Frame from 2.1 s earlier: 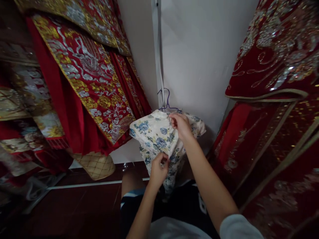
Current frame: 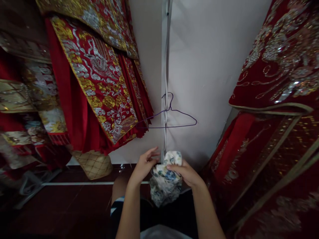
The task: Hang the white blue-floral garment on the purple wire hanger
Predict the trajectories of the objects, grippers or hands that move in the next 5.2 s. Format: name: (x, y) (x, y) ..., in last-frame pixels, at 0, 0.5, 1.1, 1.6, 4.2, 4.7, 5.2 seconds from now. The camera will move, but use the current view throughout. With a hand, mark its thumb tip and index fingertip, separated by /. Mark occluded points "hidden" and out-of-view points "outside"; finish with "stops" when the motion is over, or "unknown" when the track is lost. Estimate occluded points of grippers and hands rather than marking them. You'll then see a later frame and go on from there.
white blue-floral garment: (167, 179) (186, 176) (152, 161) (167, 161) hidden (157, 156) (156, 154)
purple wire hanger: (168, 116) (168, 116) (168, 116) (179, 120) hidden hidden (164, 119)
left hand: (159, 161)/(160, 149) (154, 171)/(145, 175) (137, 146)/(136, 152) (157, 129)/(153, 135) unknown
right hand: (168, 169)/(167, 164) (187, 149)/(186, 146) (172, 132)/(172, 135) (180, 136)/(182, 141) (177, 165)/(178, 143) (175, 168)/(168, 162) (168, 163)/(170, 169)

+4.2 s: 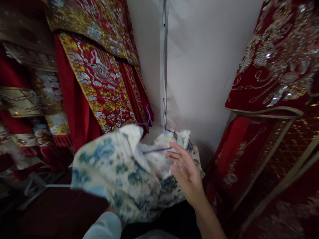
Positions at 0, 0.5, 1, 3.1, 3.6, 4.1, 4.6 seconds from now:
white blue-floral garment: hidden (154, 157) (154, 156) (159, 153) (161, 161) (164, 180) (171, 174)
right hand: (172, 166)/(174, 145) (171, 169)/(165, 163) (165, 165)/(168, 170) (164, 144)/(165, 148) (174, 154)/(175, 161) (170, 154)/(160, 157) (172, 155)/(174, 156)

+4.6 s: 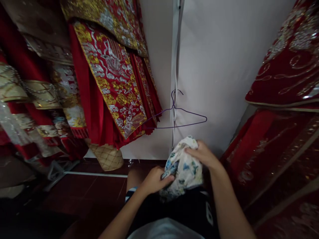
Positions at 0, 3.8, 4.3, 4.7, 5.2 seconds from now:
white blue-floral garment: (182, 169) (157, 170) (171, 145) (173, 151) (172, 148)
right hand: (184, 150)/(185, 151) (201, 146)/(196, 143) (208, 144)/(210, 132) (204, 151)/(210, 144) (177, 159)/(178, 167)

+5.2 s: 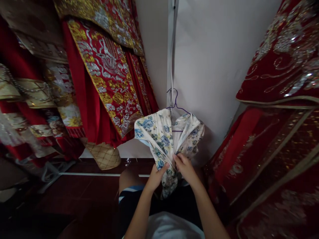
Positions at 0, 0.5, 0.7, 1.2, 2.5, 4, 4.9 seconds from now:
white blue-floral garment: (168, 145) (166, 146) (168, 143) (172, 140) (172, 147) (171, 156) (170, 149)
purple wire hanger: (175, 113) (175, 113) (175, 113) (175, 113) (175, 113) (175, 113) (182, 115)
left hand: (170, 164)/(170, 160) (152, 159)/(149, 156) (172, 163)/(173, 164) (176, 170)/(177, 172) unknown
right hand: (174, 155)/(175, 162) (172, 160)/(173, 166) (171, 160)/(172, 166) (178, 113)/(177, 118) (171, 153)/(172, 158) (179, 127)/(180, 125) (189, 126)/(195, 131)

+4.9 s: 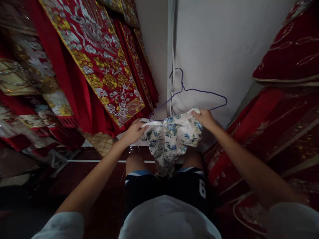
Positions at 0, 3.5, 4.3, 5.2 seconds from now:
white blue-floral garment: (170, 138) (163, 137) (172, 133) (175, 132)
purple wire hanger: (184, 100) (172, 98) stops
left hand: (149, 126)/(145, 132) (160, 148)/(162, 144) (172, 153)/(173, 154) (170, 115)/(172, 107)
right hand: (191, 113)/(197, 119) (175, 144)/(176, 148) (170, 147)/(172, 155) (177, 106)/(177, 112)

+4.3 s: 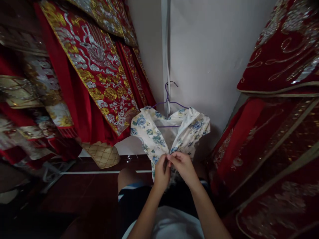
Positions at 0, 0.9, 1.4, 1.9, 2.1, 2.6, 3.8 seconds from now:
white blue-floral garment: (169, 141) (172, 140) (164, 142) (173, 143) (176, 150) (172, 170) (167, 149)
left hand: (170, 161)/(171, 162) (167, 123)/(168, 116) (125, 110)/(128, 111) unknown
right hand: (168, 155)/(170, 162) (172, 115)/(173, 120) (167, 138)/(169, 142) (179, 149)/(181, 154) (181, 155)/(183, 158) (170, 154)/(169, 155) (182, 123)/(187, 129)

